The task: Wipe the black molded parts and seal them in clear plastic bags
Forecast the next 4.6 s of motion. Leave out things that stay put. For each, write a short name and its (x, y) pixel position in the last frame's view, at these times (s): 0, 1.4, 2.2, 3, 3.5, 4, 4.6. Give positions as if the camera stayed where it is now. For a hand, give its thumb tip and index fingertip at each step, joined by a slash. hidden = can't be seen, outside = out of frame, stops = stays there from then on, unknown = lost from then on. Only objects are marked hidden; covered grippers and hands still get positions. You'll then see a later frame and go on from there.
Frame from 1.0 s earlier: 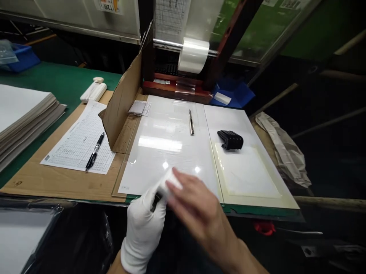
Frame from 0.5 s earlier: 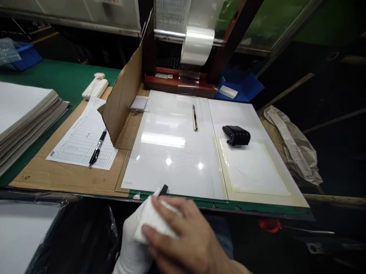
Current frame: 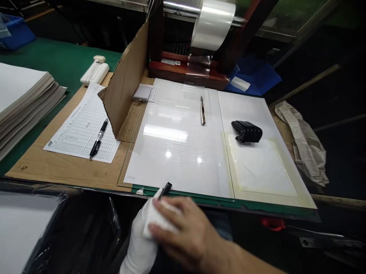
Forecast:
white wiping pad: (160, 219) (181, 172) (173, 189) (193, 201) (194, 182) (190, 172) (181, 189)
curved black molded part: hidden (161, 193) hidden (167, 204) (171, 190) (170, 198) (165, 208)
right hand: (170, 218)/(160, 206) (176, 190)/(170, 177) (182, 195)/(174, 181) (200, 209)/(180, 192) (198, 195)/(186, 175) (187, 192)/(177, 181) (186, 194)/(175, 182)

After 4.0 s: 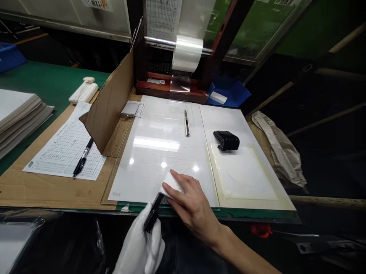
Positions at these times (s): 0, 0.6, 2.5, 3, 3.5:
white wiping pad: (172, 183) (161, 204) (145, 231) (159, 205) (147, 146)
curved black molded part: (153, 212) (149, 223) hidden (131, 222) (126, 226)
left hand: (153, 201)/(153, 216) (160, 213)/(156, 218) unknown
right hand: (170, 205)/(158, 193) (169, 207)/(158, 195) (146, 232)/(132, 219) (146, 218)/(133, 203) (153, 162)/(149, 149)

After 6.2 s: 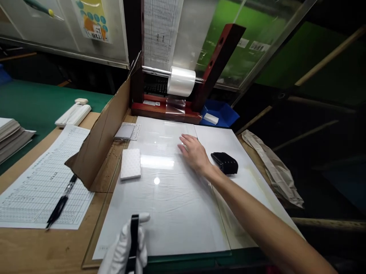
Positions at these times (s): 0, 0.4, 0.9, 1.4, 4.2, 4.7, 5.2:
white wiping pad: (131, 164) (131, 164) (131, 164) (131, 164) (186, 228) outside outside
curved black molded part: (164, 202) (170, 197) (177, 192) (176, 187) stops
curved black molded part: hidden hidden hidden hidden (167, 269) (168, 261) (168, 254)
clear plastic bag film: (176, 108) (174, 125) (177, 185) (184, 179) (178, 169) stops
right hand: (179, 146)/(179, 138) (165, 144)/(166, 146) (174, 256)/(173, 258) (191, 222)/(185, 203) (192, 264)/(183, 226) outside outside

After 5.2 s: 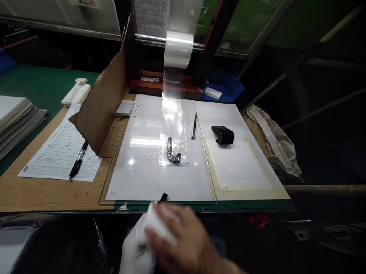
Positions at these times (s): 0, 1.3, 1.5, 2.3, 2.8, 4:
white wiping pad: (159, 222) (165, 193) (171, 187) (168, 196) (181, 189) (177, 198)
curved black molded part: (163, 199) (150, 219) (152, 217) (153, 216) (163, 202) (158, 205)
left hand: (158, 225)/(155, 208) (154, 222)/(153, 205) (153, 221)/(153, 206) (142, 197)/(153, 193) (152, 199)/(158, 192) (145, 193)/(153, 192)
right hand: (164, 230)/(154, 217) (166, 209)/(158, 197) (166, 208)/(158, 197) (168, 213)/(158, 201) (177, 206)/(169, 188) (177, 205)/(168, 187)

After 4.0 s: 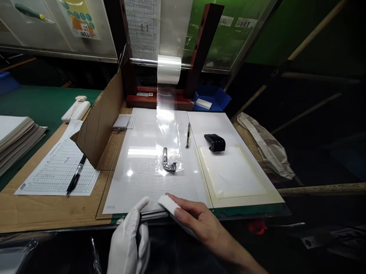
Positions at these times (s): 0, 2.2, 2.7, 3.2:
white wiping pad: (170, 205) (156, 215) (146, 215) (151, 197)
curved black molded part: (153, 215) (146, 233) (141, 233) (143, 231)
left hand: (141, 203)/(149, 202) (168, 226)/(162, 220) (155, 212)/(155, 209) (158, 221)/(151, 207)
right hand: (170, 213)/(162, 196) (165, 244)/(153, 226) (160, 239)/(149, 223) (156, 225)/(149, 206)

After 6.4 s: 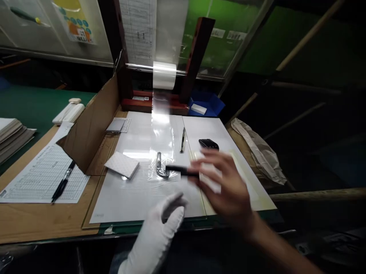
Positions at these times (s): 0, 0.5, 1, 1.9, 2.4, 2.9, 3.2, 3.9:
curved black molded part: (160, 168) (160, 168) (160, 168) (163, 194) (160, 191) stops
curved black molded part: (183, 170) (163, 151) (165, 151) (165, 172) (164, 170) stops
slim metal utility knife: (183, 140) (183, 140) (183, 140) (180, 128) (158, 128) (180, 128) (177, 132) (177, 132)
clear plastic bag film: (162, 151) (160, 156) (164, 155) (166, 173) (163, 178) (161, 176) (163, 176) (164, 179)
left hand: (175, 199)/(173, 184) (152, 182)/(150, 172) (153, 174)/(152, 179) (167, 176)/(167, 158) (159, 138)/(157, 120) (160, 143)/(154, 125) (160, 144)/(156, 127) (154, 203)/(163, 198)
right hand: (189, 176)/(186, 169) (157, 138)/(157, 139) (173, 177)/(173, 178) (179, 133)/(182, 133) (163, 128)/(163, 130) (183, 134)/(177, 130) (166, 143)/(166, 144) (181, 194)/(174, 197)

